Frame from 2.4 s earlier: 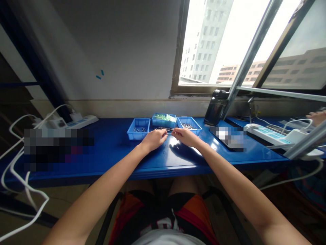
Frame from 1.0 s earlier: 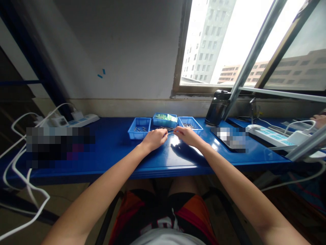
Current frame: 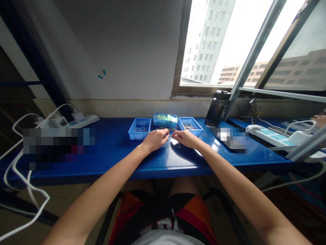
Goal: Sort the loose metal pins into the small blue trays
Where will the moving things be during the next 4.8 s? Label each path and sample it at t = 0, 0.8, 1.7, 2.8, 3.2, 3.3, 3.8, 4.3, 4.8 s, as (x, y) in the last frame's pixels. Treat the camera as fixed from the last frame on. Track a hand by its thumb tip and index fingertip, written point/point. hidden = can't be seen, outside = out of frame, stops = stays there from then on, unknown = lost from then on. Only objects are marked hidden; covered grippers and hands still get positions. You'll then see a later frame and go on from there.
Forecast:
right hand: (173, 138)/(172, 139) (172, 139)/(172, 141) (173, 135)/(174, 138) (173, 136)/(174, 138) (173, 136)/(175, 140) (173, 136)/(175, 140) (173, 137)/(172, 134) (173, 137)/(172, 139) (174, 133)/(174, 123)

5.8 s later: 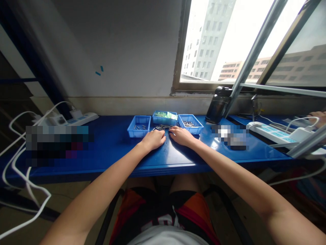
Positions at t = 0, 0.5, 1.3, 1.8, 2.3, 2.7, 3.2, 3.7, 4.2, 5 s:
left hand: (166, 137)/(163, 139) (166, 137)/(164, 138) (165, 135)/(165, 135) (167, 136)/(166, 136) (168, 135)/(169, 134) (168, 136)/(169, 135) (168, 135)/(171, 135) (170, 136)/(171, 136) (169, 137)/(166, 138) (167, 136)/(166, 136)
right hand: (170, 134)/(168, 132) (174, 134)/(171, 134) (171, 136)/(169, 136) (171, 134)/(170, 135) (170, 133)/(172, 138) stops

